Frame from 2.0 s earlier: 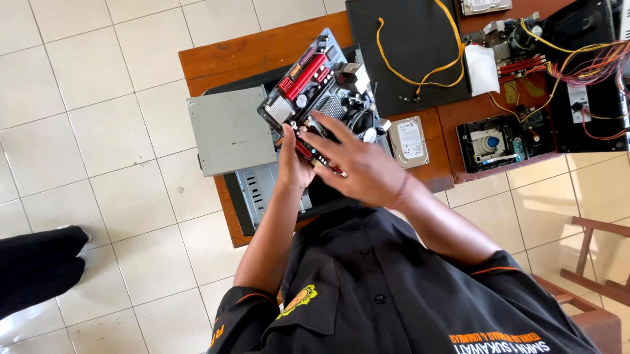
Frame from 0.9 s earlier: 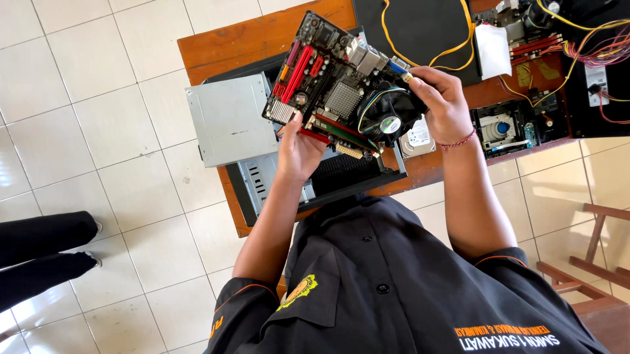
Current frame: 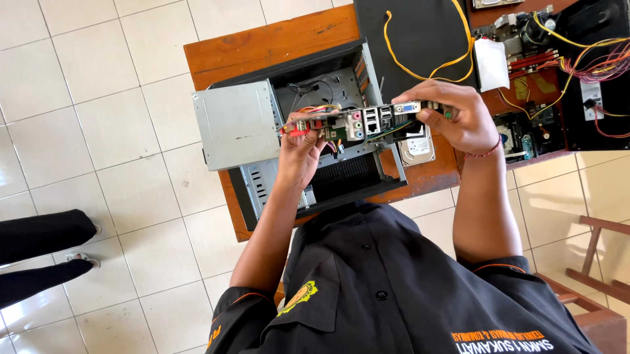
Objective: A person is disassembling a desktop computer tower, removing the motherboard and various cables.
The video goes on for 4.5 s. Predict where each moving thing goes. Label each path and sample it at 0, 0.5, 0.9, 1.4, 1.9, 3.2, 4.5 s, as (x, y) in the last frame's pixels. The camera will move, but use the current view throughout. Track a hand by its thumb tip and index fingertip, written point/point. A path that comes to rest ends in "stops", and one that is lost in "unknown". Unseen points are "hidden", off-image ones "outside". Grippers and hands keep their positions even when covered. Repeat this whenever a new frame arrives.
motherboard with red slots and CPU fan: (362, 125) (356, 127) (363, 108) (364, 115) (362, 115) (368, 102) (379, 101)
left hand: (315, 128)/(312, 117) (315, 131)/(308, 125) (320, 139)/(317, 119) (328, 140)/(328, 131) (312, 149)/(313, 134) (323, 130)/(310, 122) (330, 140)/(319, 117)
right hand: (416, 111)/(399, 100) (417, 123)/(403, 111) (435, 98)/(419, 94) (422, 84)/(416, 85) (459, 61)/(408, 59) (434, 104)/(440, 71) (450, 97)/(444, 73)

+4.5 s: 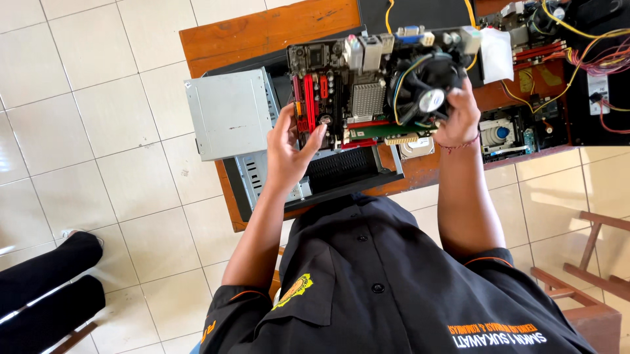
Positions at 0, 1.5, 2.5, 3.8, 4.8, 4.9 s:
motherboard with red slots and CPU fan: (376, 90) (372, 89) (346, 80) (337, 112) (354, 103) (354, 104)
left hand: (324, 130)/(312, 106) (319, 119)/(293, 89) (348, 119)/(332, 84) (269, 98)/(307, 87) (290, 108)/(321, 97) (290, 109)/(319, 97)
right hand: (450, 88)/(444, 62) (435, 71)/(423, 47) (340, 135)/(352, 81) (409, 90)/(400, 93) (423, 72)/(401, 59) (424, 71)/(399, 59)

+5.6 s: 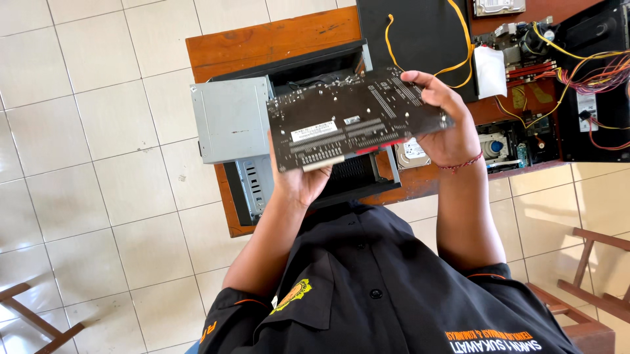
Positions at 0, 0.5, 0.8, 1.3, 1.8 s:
motherboard with red slots and CPU fan: (354, 119) (354, 126) (346, 123) (376, 115) (418, 94)
left hand: (270, 113)/(312, 120) (286, 127)/(313, 123) (324, 146)/(329, 112) (387, 189)/(396, 124) (373, 162)/(381, 123)
right hand: (426, 92)/(406, 75) (432, 120)/(432, 57) (410, 104)/(423, 72) (422, 112)/(392, 96) (450, 94)/(438, 81)

